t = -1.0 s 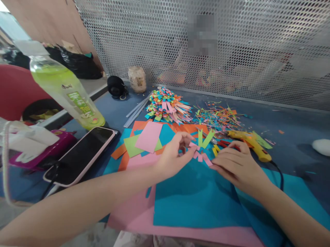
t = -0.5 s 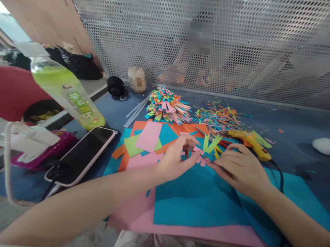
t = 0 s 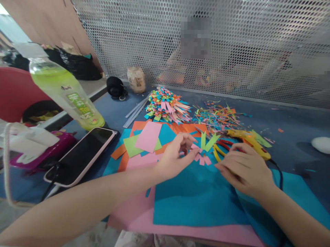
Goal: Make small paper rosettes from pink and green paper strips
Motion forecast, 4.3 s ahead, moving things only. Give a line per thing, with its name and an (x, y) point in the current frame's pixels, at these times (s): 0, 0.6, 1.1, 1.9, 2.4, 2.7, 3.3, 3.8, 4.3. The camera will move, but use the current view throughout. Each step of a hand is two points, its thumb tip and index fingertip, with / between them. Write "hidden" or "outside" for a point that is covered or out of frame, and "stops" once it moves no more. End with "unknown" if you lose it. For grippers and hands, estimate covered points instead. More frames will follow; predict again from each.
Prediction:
pink and green paper rosette: (204, 152) (207, 159) (209, 157) (209, 159) (209, 160) (210, 160) (210, 160) (209, 154) (203, 148)
left hand: (199, 149)/(194, 145) (203, 149)/(200, 150) (204, 159)/(200, 163) (204, 159)/(200, 164) (204, 160)/(199, 164) (204, 160)/(199, 165) (205, 160)/(201, 162) (199, 157)/(201, 155) (195, 150)/(200, 146)
right hand: (216, 164)/(219, 168) (216, 161)/(211, 159) (220, 154)/(214, 153) (220, 154)/(217, 155) (218, 156)/(218, 155) (218, 157)/(218, 156) (219, 155)/(218, 156) (224, 151)/(220, 153) (216, 157)/(213, 168)

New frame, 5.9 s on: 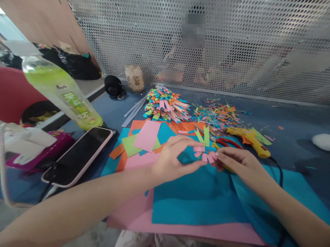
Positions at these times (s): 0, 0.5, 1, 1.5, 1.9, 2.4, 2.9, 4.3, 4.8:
pink and green paper rosette: (206, 151) (207, 153) (208, 154) (208, 152) (207, 153) (206, 153) (206, 153) (201, 146) (200, 145)
left hand: (205, 163)/(202, 148) (207, 165)/(205, 150) (207, 166)/(205, 151) (206, 163)/(204, 148) (202, 151)/(199, 149) (206, 160)/(199, 153) (203, 154)/(193, 153) (201, 148)/(191, 150) (200, 147)/(189, 149)
right hand: (214, 154)/(215, 165) (211, 156)/(213, 165) (211, 157)/(214, 164) (215, 153)/(216, 166) (216, 157)/(210, 149) (213, 155)/(211, 152) (210, 160)/(209, 163) (218, 153)/(218, 157) (229, 184)/(240, 199)

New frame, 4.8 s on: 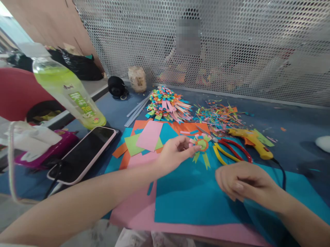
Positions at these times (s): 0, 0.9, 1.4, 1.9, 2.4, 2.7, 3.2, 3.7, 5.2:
pink and green paper rosette: (202, 145) (209, 158) (204, 146) (203, 145) (201, 143) (199, 142) (211, 160) stops
left hand: (203, 147)/(191, 149) (208, 165)/(196, 161) (205, 149)/(193, 149) (203, 149)/(192, 150) (202, 150)/(192, 152) (202, 149)/(194, 152) (209, 166)/(198, 167) (208, 165)/(199, 166) (208, 162)/(200, 165)
right hand: (232, 184)/(243, 199) (217, 168)/(210, 167) (219, 188)/(216, 192) (213, 159)/(208, 160) (219, 153)/(214, 139) (224, 151)/(220, 138) (222, 149)/(216, 143) (221, 153)/(218, 152) (221, 152)/(219, 153)

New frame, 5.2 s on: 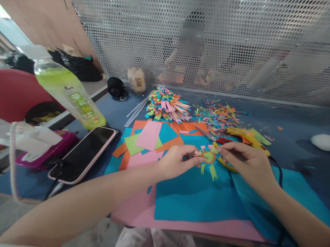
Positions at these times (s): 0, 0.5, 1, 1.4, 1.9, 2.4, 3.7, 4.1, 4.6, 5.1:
pink and green paper rosette: (208, 157) (191, 131) (191, 133) (188, 131) (190, 133) (188, 131) (207, 156) (200, 165) (196, 164) (194, 164)
left hand: (206, 160)/(199, 163) (190, 134)/(184, 140) (192, 138)/(185, 138) (190, 135)/(186, 135) (190, 136)/(185, 138) (190, 133)/(185, 136) (202, 160)/(198, 154) (193, 161)/(204, 155) (195, 153)/(199, 153) (192, 138)/(196, 143)
right hand: (219, 150)/(217, 151) (212, 156)/(213, 157) (206, 167)/(197, 157) (198, 180)/(186, 167) (212, 183)/(203, 190) (210, 183)/(196, 176) (275, 178)/(278, 197) (262, 160)/(265, 176) (233, 153)/(229, 158) (211, 168)/(198, 163)

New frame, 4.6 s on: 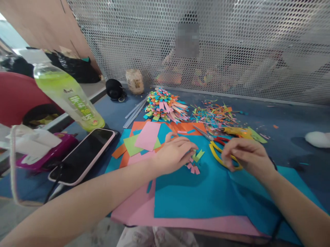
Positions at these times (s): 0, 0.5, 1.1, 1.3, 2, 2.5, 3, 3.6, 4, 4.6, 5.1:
yellow hot glue gun: (244, 134) (244, 134) (244, 134) (244, 134) (244, 134) (245, 135) (249, 126) (246, 127) (243, 126) (236, 118) (223, 125)
small pink paper strip: (182, 132) (182, 132) (182, 132) (182, 132) (182, 132) (182, 132) hidden hidden hidden (181, 135) (188, 143)
left hand: (193, 153)/(196, 153) (189, 138)/(193, 143) (183, 150)/(186, 137) (179, 148)/(185, 139) (181, 139)/(183, 123) (180, 137)/(182, 120) (180, 139)/(183, 125) (179, 133)/(183, 118) (179, 131)/(186, 118) (182, 129)/(184, 127) (190, 137)/(187, 139)
right hand: (228, 152)/(224, 157) (208, 166)/(196, 162) (226, 137)/(220, 135) (230, 134)/(225, 132) (236, 139)/(252, 137) (237, 138)/(251, 139) (243, 133)/(259, 131) (240, 133)/(256, 132) (238, 135)/(253, 133) (233, 134)/(243, 123) (224, 141)/(237, 124)

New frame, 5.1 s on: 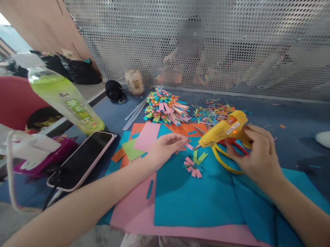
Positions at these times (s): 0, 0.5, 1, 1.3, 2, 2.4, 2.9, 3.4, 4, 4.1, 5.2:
yellow hot glue gun: (227, 129) (223, 129) (223, 130) (223, 130) (223, 129) (228, 123) (244, 134) (246, 137) stops
small pink paper strip: (189, 146) (186, 145) (185, 145) (186, 144) (185, 144) (186, 144) (191, 149) (197, 159) (205, 172) (205, 170) (213, 146)
left hand: (191, 140)/(188, 142) (188, 138)/(185, 142) (186, 138)/(185, 141) (186, 138)/(185, 142) (186, 139)/(185, 142) (187, 138)/(184, 141) (192, 144)/(191, 147) (210, 176)/(209, 175) (208, 172)/(198, 172) (209, 175)/(199, 173) (192, 186)/(201, 148)
right hand: (227, 144)/(242, 126) (227, 144)/(240, 127) (226, 144)/(241, 128) (228, 144)/(241, 128) (226, 143)/(239, 128) (228, 138)/(240, 124) (238, 134)/(247, 129) (215, 164)/(209, 166) (207, 171)/(207, 168) (206, 175)/(207, 171) (218, 150)/(218, 150)

